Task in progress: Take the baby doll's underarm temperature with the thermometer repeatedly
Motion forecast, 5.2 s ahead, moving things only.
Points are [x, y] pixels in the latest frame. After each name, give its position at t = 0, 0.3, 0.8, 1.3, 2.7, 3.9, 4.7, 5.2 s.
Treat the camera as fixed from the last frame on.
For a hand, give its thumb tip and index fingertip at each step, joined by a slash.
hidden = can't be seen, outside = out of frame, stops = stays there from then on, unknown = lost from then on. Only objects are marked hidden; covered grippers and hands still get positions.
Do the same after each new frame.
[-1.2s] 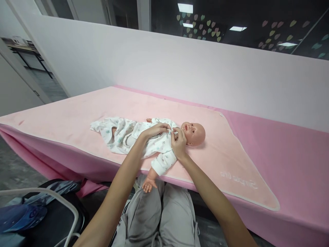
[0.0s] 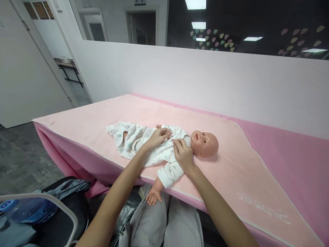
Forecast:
left hand: [172, 134]/[172, 135] [168, 144]/[169, 142] [168, 149]/[170, 143] [166, 144]/[169, 144] [166, 145]/[167, 145] [165, 140]/[168, 142] [155, 149]/[158, 145] [155, 147]/[157, 145]
right hand: [176, 145]/[171, 140] [175, 146]/[171, 144] [173, 145]/[171, 144] [173, 145]/[170, 144] [173, 142]/[171, 142] [168, 145]/[169, 144] [159, 145]/[160, 146] [160, 144]/[161, 146]

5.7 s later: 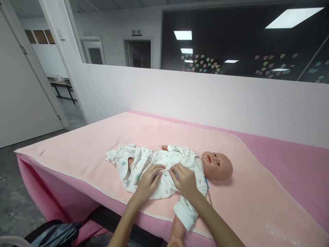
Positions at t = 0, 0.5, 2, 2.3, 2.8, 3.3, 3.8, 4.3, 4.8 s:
thermometer with blue end: [209, 191] [209, 191] [232, 199] [219, 196] [234, 192] [254, 187] [281, 180] [275, 186] [273, 210]
white patterned baby onesie: [157, 171] [156, 169] [163, 171] stops
left hand: [162, 172]/[168, 170] [162, 173]/[167, 172] [181, 149]/[181, 151] [181, 149]/[181, 150] [180, 149]/[181, 150] [181, 149]/[181, 150] [181, 149]/[181, 151] [181, 149]/[182, 150] [176, 141]/[179, 141]
right hand: [171, 170]/[171, 172] [170, 170]/[171, 172] [231, 191]/[230, 196] [215, 186]/[215, 202] [235, 140]/[230, 142] [233, 153]/[227, 149] [246, 160]/[237, 155] [242, 168]/[238, 191] [256, 187]/[244, 207]

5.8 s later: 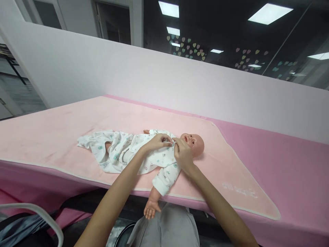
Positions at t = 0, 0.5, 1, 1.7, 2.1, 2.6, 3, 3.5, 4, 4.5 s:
left hand: [172, 145]/[173, 144] [174, 142]/[174, 143] [174, 145]/[175, 141] [173, 144]/[174, 142] [173, 144]/[174, 142] [173, 144]/[174, 143] [172, 145]/[171, 145] [160, 146]/[160, 146] [157, 149]/[157, 149] [158, 144]/[155, 146]
right hand: [178, 146]/[172, 141] [174, 146]/[171, 140] [175, 146]/[172, 141] [175, 146]/[172, 141] [175, 146]/[171, 142] [175, 146]/[171, 142] [174, 148]/[168, 144] [173, 149]/[167, 146] [170, 148]/[165, 143] [163, 150]/[161, 144]

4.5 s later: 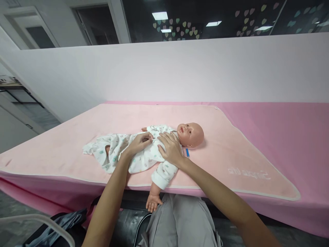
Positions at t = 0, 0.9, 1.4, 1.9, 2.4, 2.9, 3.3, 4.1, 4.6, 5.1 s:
left hand: [153, 140]/[152, 142] [156, 145]/[157, 142] [155, 143]/[157, 142] [156, 143]/[156, 143] [153, 149]/[156, 141] [147, 154]/[147, 144] [142, 149]/[143, 149] [144, 151]/[144, 148] [145, 149]/[142, 148] [144, 149]/[142, 148]
right hand: [160, 145]/[157, 139] [162, 144]/[157, 144] [162, 144]/[156, 146] [163, 145]/[156, 146] [166, 143]/[160, 143] stops

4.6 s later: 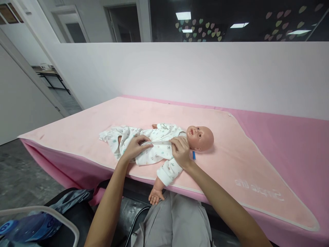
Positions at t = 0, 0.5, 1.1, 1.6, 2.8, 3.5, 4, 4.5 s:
left hand: [153, 144]/[151, 143] [153, 144]/[150, 143] [153, 144]/[150, 143] [177, 132]/[177, 130] [170, 123]/[175, 122] [160, 121]/[162, 123] [166, 124]/[165, 127] [165, 124]/[163, 127]
right hand: [174, 142]/[168, 143] [174, 143]/[169, 144] [175, 142]/[169, 142] [196, 161]/[195, 160] [177, 127]/[173, 125] [175, 134]/[172, 134] [178, 144]/[177, 144] [216, 125]/[211, 124]

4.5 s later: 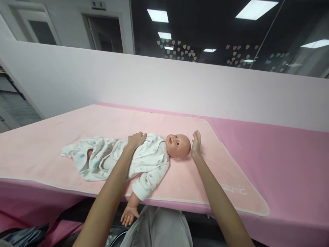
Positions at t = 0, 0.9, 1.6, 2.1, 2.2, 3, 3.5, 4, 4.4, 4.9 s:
right hand: [193, 133]/[189, 132] [187, 135]/[190, 130] [186, 135]/[183, 135] [187, 135]/[184, 133] [186, 135]/[182, 136] [186, 135]/[183, 136] [186, 135]/[183, 138] [186, 135]/[183, 137] [187, 135]/[184, 132] [187, 135]/[185, 133]

